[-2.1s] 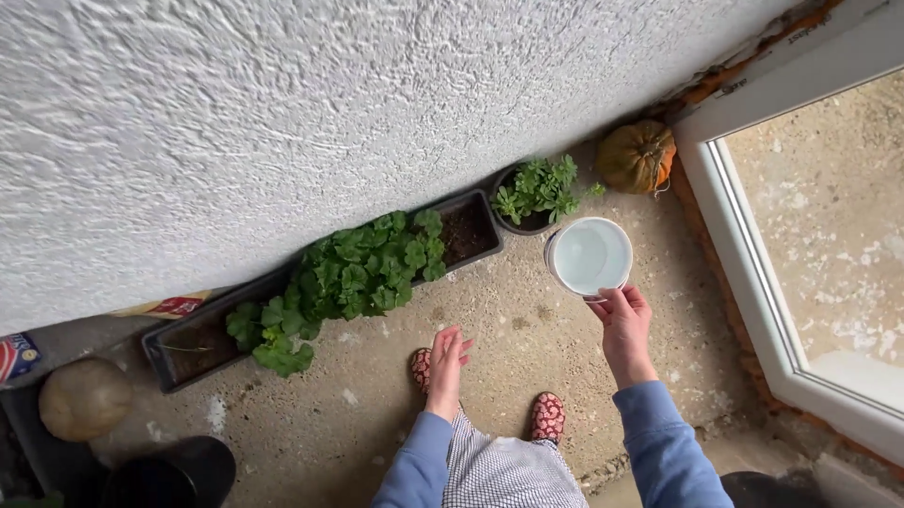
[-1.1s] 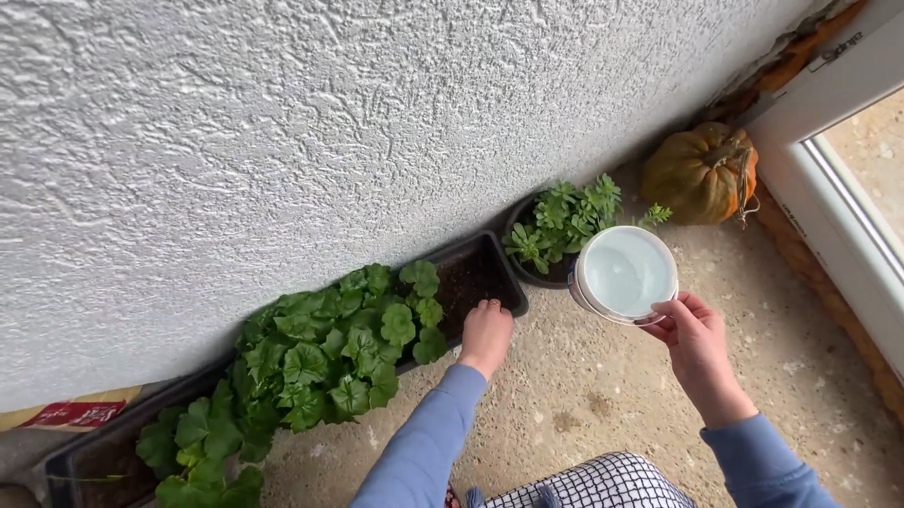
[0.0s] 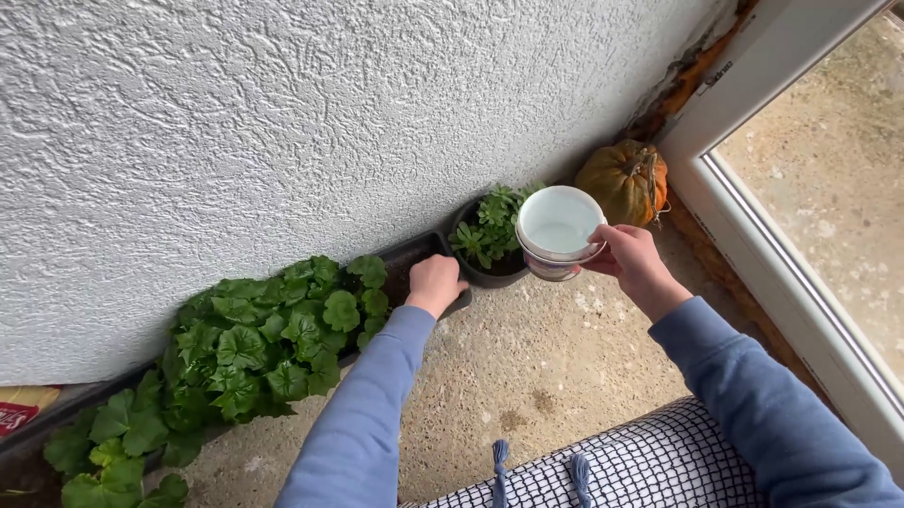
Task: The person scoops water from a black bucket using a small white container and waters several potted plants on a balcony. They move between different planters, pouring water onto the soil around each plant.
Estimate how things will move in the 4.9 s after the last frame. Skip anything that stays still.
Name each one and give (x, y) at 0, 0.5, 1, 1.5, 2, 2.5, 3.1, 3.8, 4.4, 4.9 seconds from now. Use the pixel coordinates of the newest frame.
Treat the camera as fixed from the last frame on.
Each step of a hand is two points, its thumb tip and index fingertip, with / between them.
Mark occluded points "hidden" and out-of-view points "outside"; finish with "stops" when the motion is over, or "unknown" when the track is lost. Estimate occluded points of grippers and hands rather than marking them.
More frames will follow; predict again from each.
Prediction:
small white plastic container: (559, 231) (555, 239) (546, 226) (533, 222) (527, 226) (532, 242) (539, 237) (522, 230) (528, 240) (551, 233)
left hand: (461, 286)/(449, 287) (452, 261)/(450, 261) (468, 275)/(473, 256) (470, 276)/(477, 253) (471, 273)/(474, 251) (470, 273)/(472, 250) (464, 269)/(468, 251) (457, 267)/(461, 250) (462, 269)/(465, 251) (466, 265)/(470, 248)
right hand: (590, 239)/(593, 241) (583, 238)/(587, 241) (571, 222)/(577, 224) (557, 215)/(565, 217) (554, 220)/(561, 223) (561, 233)/(566, 234) (565, 227)/(570, 231) (548, 218)/(554, 222) (558, 228)/(563, 231) (582, 222)/(588, 225)

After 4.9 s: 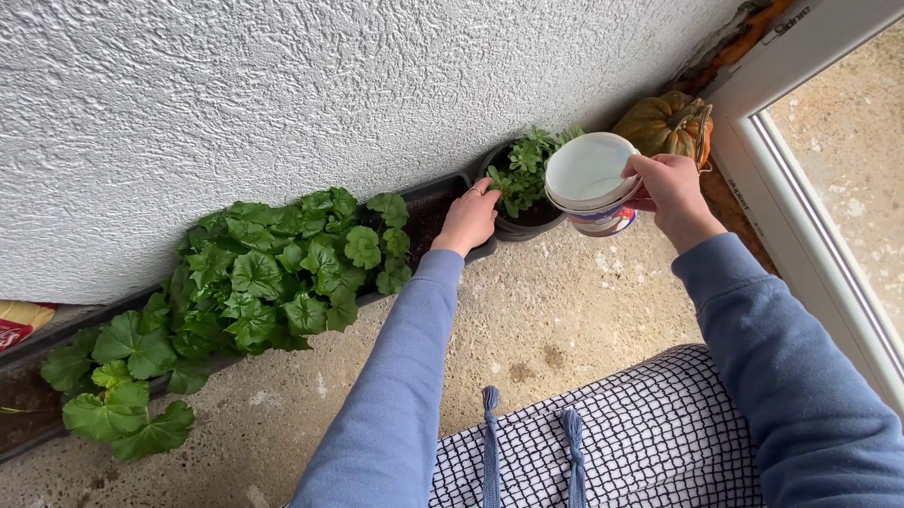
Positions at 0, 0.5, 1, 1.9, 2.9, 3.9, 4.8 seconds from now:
small white plastic container: (592, 182) (577, 180) (576, 161) (596, 166) (579, 183) (597, 166) (571, 173)
right hand: (628, 172)/(633, 176) (609, 169)/(615, 174) (608, 151)/(614, 156) (624, 152)/(631, 157) (612, 169)/(618, 174) (624, 150)/(631, 157) (603, 161)/(610, 164)

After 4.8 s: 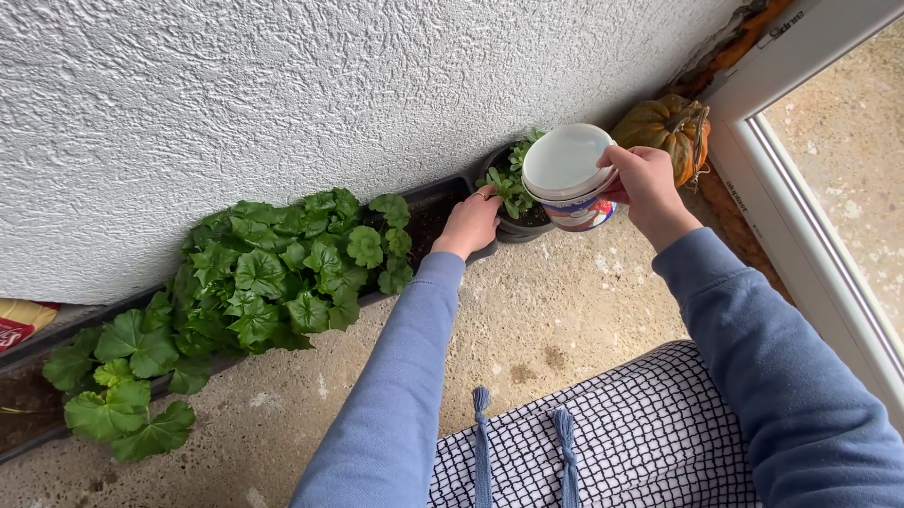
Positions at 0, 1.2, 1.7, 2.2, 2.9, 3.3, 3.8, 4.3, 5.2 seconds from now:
small white plastic container: (571, 175) (452, 198) (376, 209) (361, 214) (339, 232) (338, 234) (362, 219) (368, 222) (323, 250)
left hand: (498, 219)/(500, 199) (341, 292)/(337, 243) (245, 293)/(243, 281) (326, 345)/(334, 292) (337, 339)/(333, 310) (326, 348)/(322, 341) (288, 269)/(292, 260) (323, 283)/(313, 265) (315, 352)/(315, 338)
right hand: (602, 162)/(608, 166) (481, 186)/(485, 188) (405, 196)/(414, 197) (389, 199)/(397, 201) (363, 213)/(371, 214) (359, 215)/(368, 216) (386, 202)/(395, 203) (393, 204)/(401, 205) (335, 237)/(345, 233)

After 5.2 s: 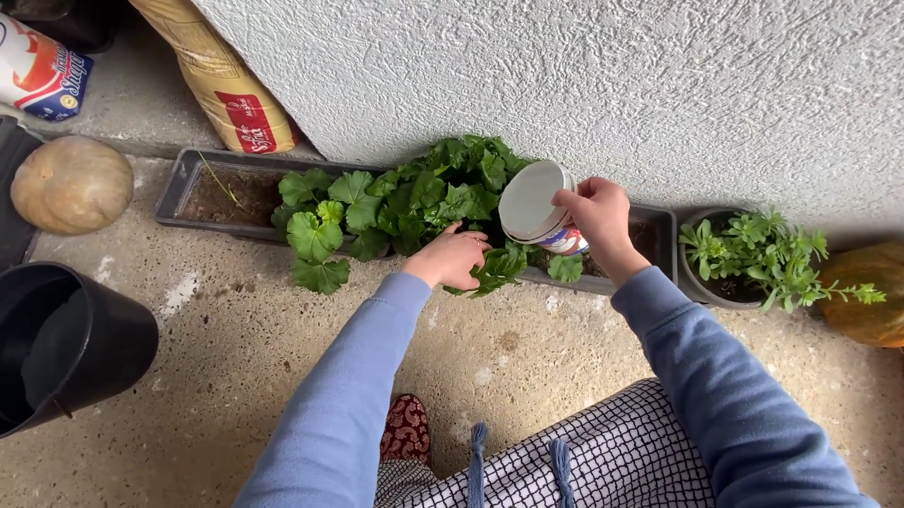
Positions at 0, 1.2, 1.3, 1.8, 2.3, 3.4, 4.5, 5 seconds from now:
small white plastic container: (542, 206) (538, 216) (537, 215) (551, 211) (537, 216) (521, 213) (515, 209) (555, 214)
right hand: (561, 200)/(568, 202) (557, 208)/(565, 210) (553, 207)/(562, 209) (579, 202)/(585, 207) (554, 208)/(562, 211) (536, 206)/(548, 207) (528, 199)/(540, 201) (569, 204)/(581, 206)

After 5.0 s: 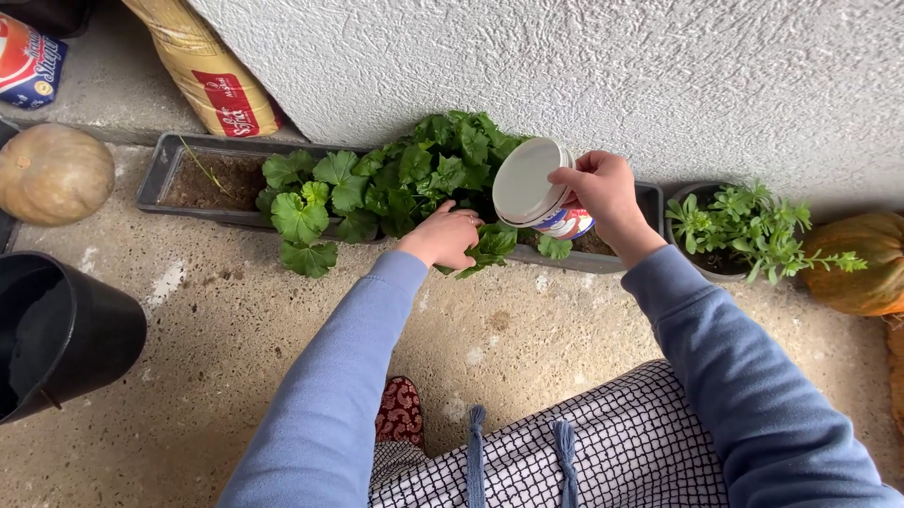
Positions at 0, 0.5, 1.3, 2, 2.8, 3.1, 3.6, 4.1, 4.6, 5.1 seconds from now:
small white plastic container: (541, 188) (563, 191) (604, 196) (628, 203) (618, 205) (617, 206) (615, 206) (608, 206) (635, 212) (666, 225)
left hand: (472, 265)/(470, 252) (490, 265)/(486, 251) (516, 257)/(504, 246) (527, 226)/(537, 209) (519, 227)/(527, 215) (519, 226)/(527, 214) (517, 228)/(526, 214) (516, 229)/(525, 216) (528, 228)/(540, 209) (548, 220)/(561, 206)
right hand: (554, 177)/(566, 179) (577, 181)/(591, 181) (627, 184)/(637, 188) (647, 192)/(659, 197) (645, 191)/(652, 197) (638, 194)/(646, 198) (633, 193)/(645, 198) (619, 196)/(633, 197) (654, 201)/(666, 205) (685, 212)/(696, 214)

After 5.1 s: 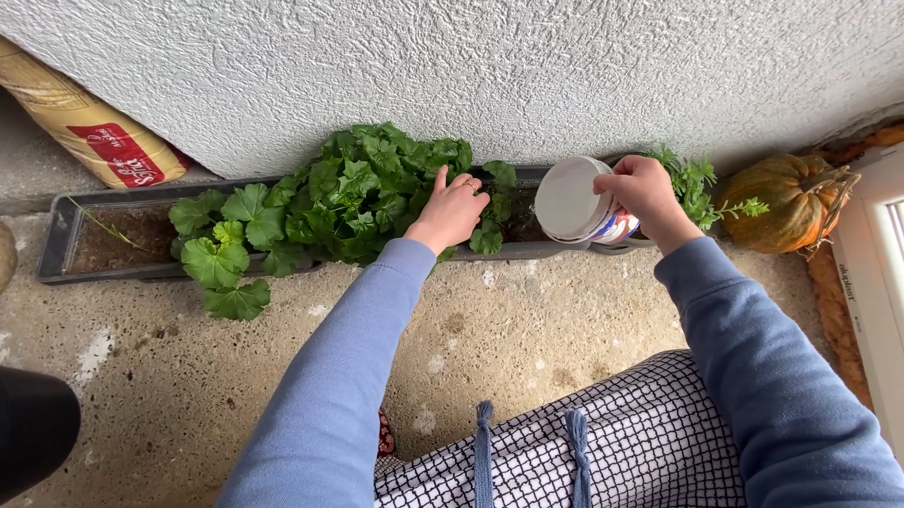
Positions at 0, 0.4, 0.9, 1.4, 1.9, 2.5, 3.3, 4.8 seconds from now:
small white plastic container: (582, 202) (615, 202) (591, 192) (533, 183) (483, 179) (420, 178) (435, 166) (388, 171)
left hand: (474, 217)/(484, 201) (482, 213)/(489, 200) (461, 211)/(467, 197) (445, 226)/(443, 198) (432, 260)/(434, 231) (431, 267)/(434, 242) (321, 198)/(304, 183) (408, 266)/(390, 240)
right hand: (597, 187)/(607, 187) (632, 187)/(642, 190) (609, 176)/(621, 180) (545, 168)/(557, 169) (491, 164)/(506, 162) (424, 165)/(441, 162) (451, 146)/(462, 150) (396, 160)/(413, 154)

